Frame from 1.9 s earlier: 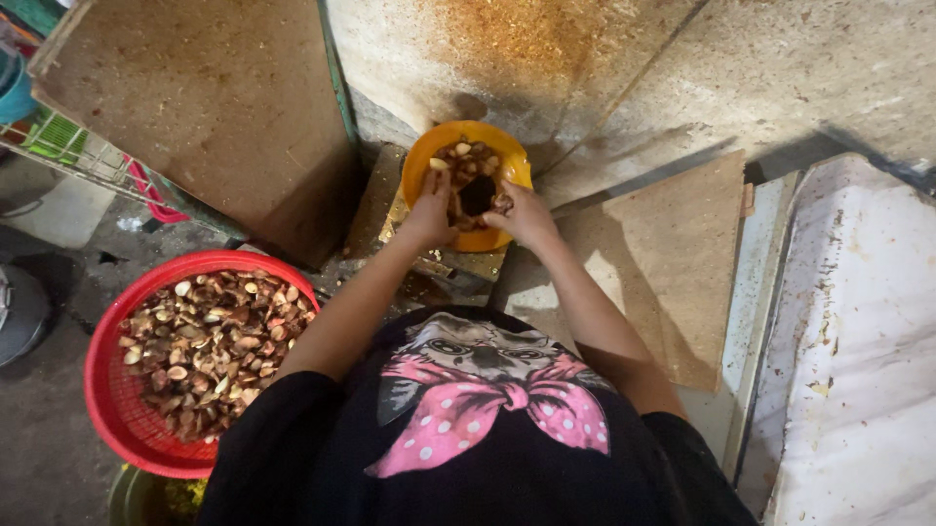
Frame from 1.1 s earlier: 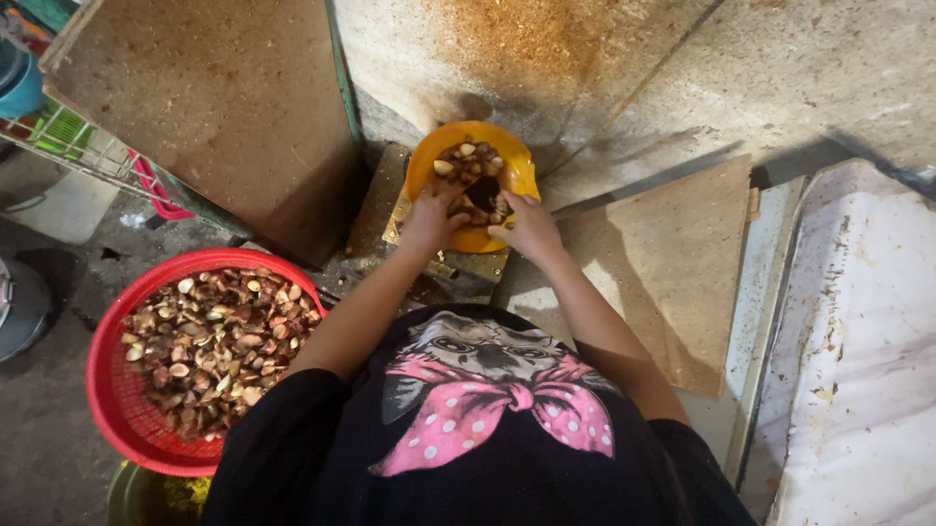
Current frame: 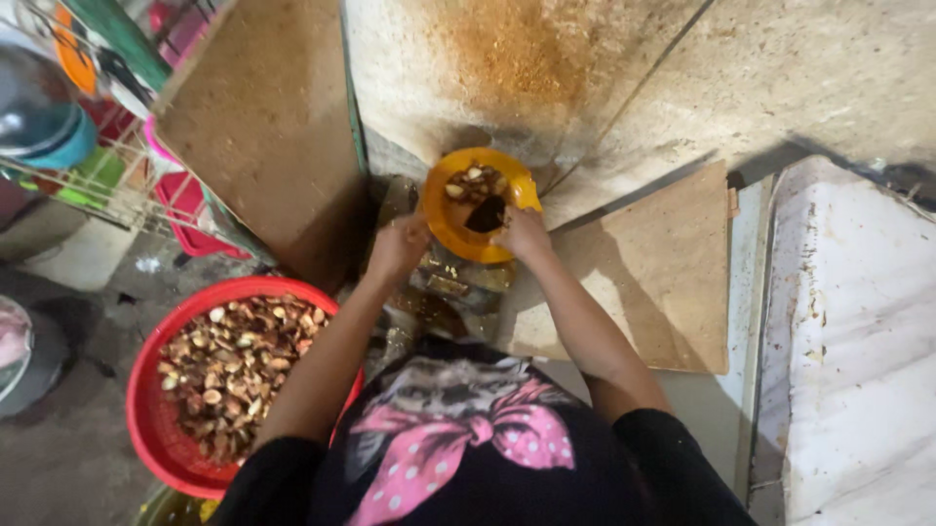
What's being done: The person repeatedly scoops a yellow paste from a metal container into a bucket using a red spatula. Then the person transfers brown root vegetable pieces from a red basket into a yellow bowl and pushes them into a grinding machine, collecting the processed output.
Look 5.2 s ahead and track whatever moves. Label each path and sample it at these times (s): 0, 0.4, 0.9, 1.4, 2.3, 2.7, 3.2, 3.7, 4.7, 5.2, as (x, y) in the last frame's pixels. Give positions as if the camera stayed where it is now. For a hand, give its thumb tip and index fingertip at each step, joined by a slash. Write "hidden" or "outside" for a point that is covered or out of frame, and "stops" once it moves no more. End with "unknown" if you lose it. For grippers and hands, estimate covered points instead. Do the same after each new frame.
handful of brown root vegetable pieces: (477, 186) (477, 186) (475, 176) (471, 181) (445, 200) (454, 219) hidden hidden hidden hidden
left hand: (422, 239)/(424, 222) (449, 265)/(459, 241) (449, 262)/(465, 247) (449, 257)/(462, 247) (438, 265)/(450, 256) (438, 267)/(453, 250) (439, 267)/(451, 246) (438, 261)/(457, 239) (437, 267)/(443, 250) (439, 253)/(442, 249)
right hand: (495, 243)/(508, 222) (501, 230)/(511, 203) (499, 218)/(506, 204) (475, 224)/(490, 198) (429, 210)/(433, 192) (453, 232)/(455, 221) (511, 231)/(499, 226) (484, 234)/(483, 222) (470, 216)/(472, 205) (484, 218)/(484, 200)

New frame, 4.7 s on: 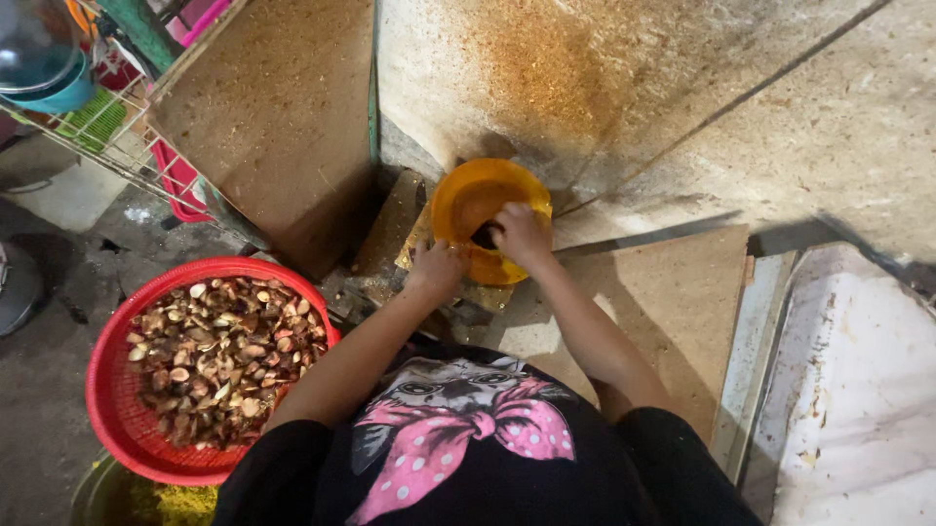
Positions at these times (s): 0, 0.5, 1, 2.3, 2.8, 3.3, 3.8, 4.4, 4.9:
handful of brown root vegetable pieces: hidden hidden hidden hidden (168, 325) (168, 347) (137, 338) (298, 282) (507, 189)
left hand: (453, 281)/(462, 264) (458, 267)/(460, 263) (434, 284)/(441, 261) (116, 316)/(140, 319) (147, 327)/(152, 337) (145, 344)/(159, 331) (120, 351)/(141, 328) (269, 281)/(287, 263) (493, 168)/(503, 166)
right hand: (494, 233)/(498, 223) (507, 238)/(510, 220) (534, 222)/(531, 216) (168, 276)/(193, 272) (142, 320)/(156, 301) (154, 342)/(161, 327) (120, 353)/(115, 334) (278, 285)/(281, 268) (506, 172)/(507, 164)

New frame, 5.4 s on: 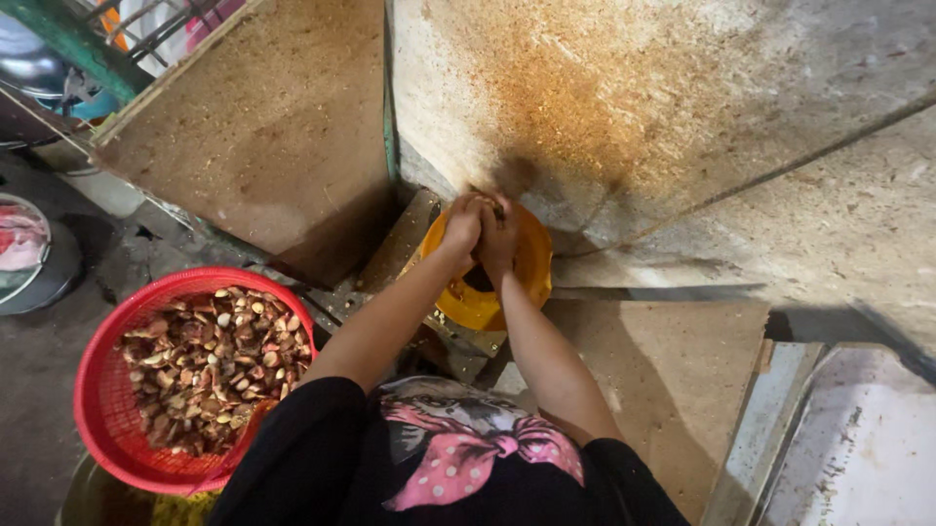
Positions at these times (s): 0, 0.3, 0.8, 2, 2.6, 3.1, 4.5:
handful of brown root vegetable pieces: (484, 213) (481, 219) (483, 218) (484, 229) (484, 227) (498, 225) (498, 231)
left hand: (480, 197)/(486, 193) (484, 191)/(494, 205) (489, 232)/(484, 199) (451, 260)/(460, 218) (447, 255)/(457, 218) (468, 258)/(470, 214) (464, 298)/(484, 276)
right hand: (485, 205)/(489, 194) (481, 204)/(484, 194) (484, 214)/(486, 192) (514, 240)/(517, 224) (525, 273)/(526, 254) (520, 278)/(527, 264) (499, 289)/(505, 264)

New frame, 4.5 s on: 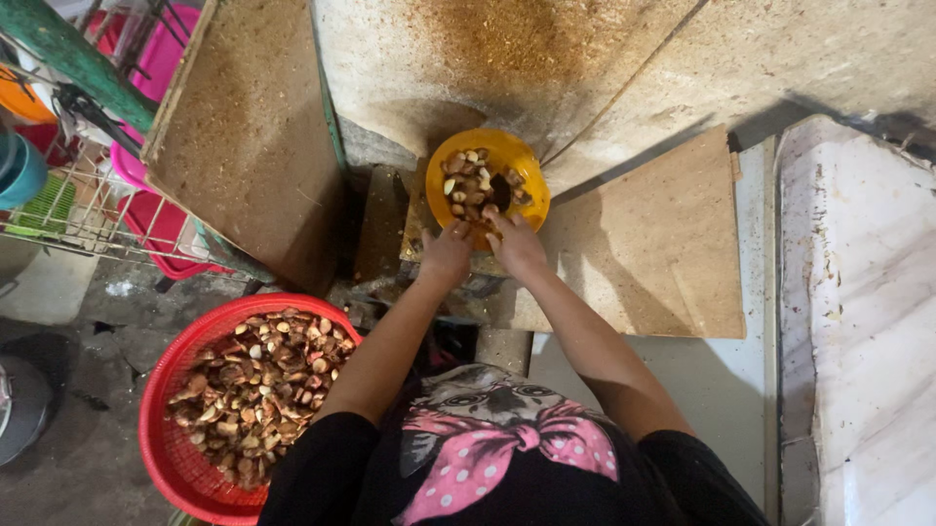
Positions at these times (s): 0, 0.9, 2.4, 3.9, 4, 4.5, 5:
handful of brown root vegetable pieces: (475, 183) (475, 183) (475, 183) (464, 185) (465, 183) stops
right hand: (490, 237)/(487, 212) (491, 241)/(480, 216) (490, 235)/(497, 213) (485, 218)/(490, 208) (489, 208)/(494, 196) (440, 208)/(440, 169) (455, 212)/(453, 178)

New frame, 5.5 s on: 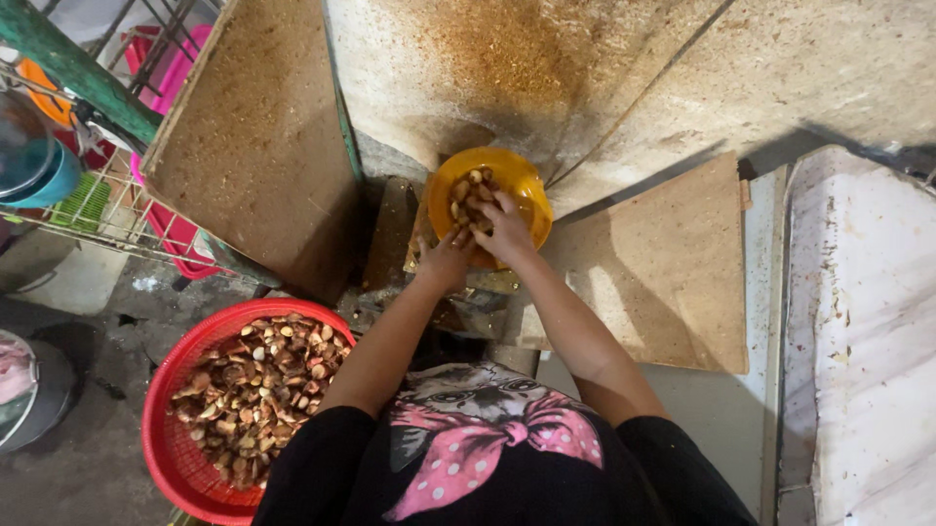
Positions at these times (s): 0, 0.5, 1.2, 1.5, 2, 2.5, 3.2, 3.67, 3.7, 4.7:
handful of brown root vegetable pieces: (471, 197) (476, 203) (469, 190) (469, 190) (469, 190) (461, 192) (473, 231) hidden hidden hidden
left hand: (457, 275)/(471, 237) (458, 276)/(474, 237) (458, 270)/(474, 237) (458, 274)/(474, 236) (459, 273)/(475, 232) (457, 271)/(470, 238) (454, 277)/(468, 239) (461, 253)/(467, 236) (461, 253)/(467, 235) (213, 362)/(151, 339)
right hand: (474, 231)/(475, 203) (498, 241)/(492, 214) (526, 243)/(518, 229) (511, 252)/(500, 245) (491, 242)/(488, 223) (447, 200)/(456, 176) (476, 225)/(477, 210) (485, 253)/(479, 246) (483, 255)/(477, 248) (322, 321)/(320, 289)

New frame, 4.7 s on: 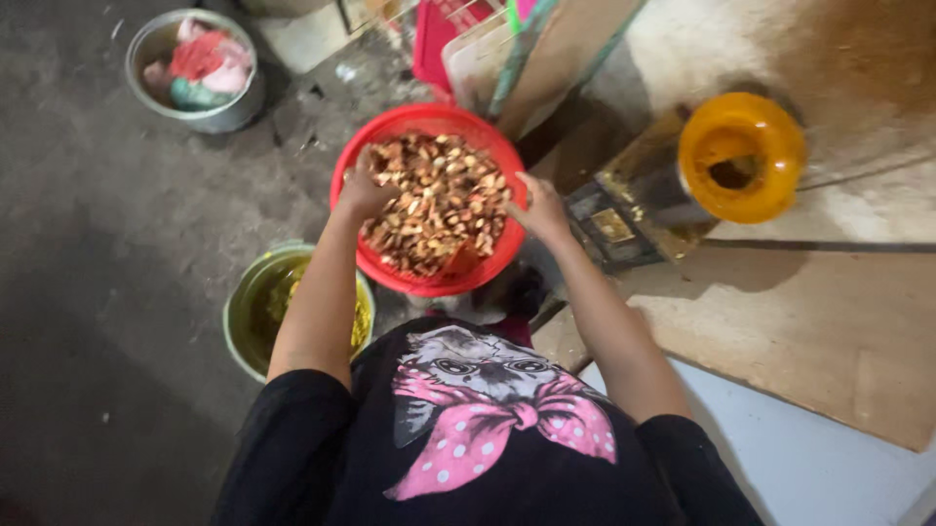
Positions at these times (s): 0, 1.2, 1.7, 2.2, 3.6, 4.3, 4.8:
handful of brown root vegetable pieces: hidden (376, 228) (396, 209) (415, 197) (732, 126) (729, 136) (734, 146)
left hand: (397, 195)/(359, 147) (388, 267)/(364, 216) (407, 239)/(391, 207) (429, 230)/(412, 176) (758, 146)/(721, 102) (716, 173)/(720, 120) (711, 174)/(729, 129)
right hand: (507, 210)/(519, 179) (360, 224)/(381, 216) (373, 204)/(399, 193) (404, 190)/(424, 183) (735, 104)/(734, 90) (734, 116)/(745, 109) (766, 125)/(774, 115)

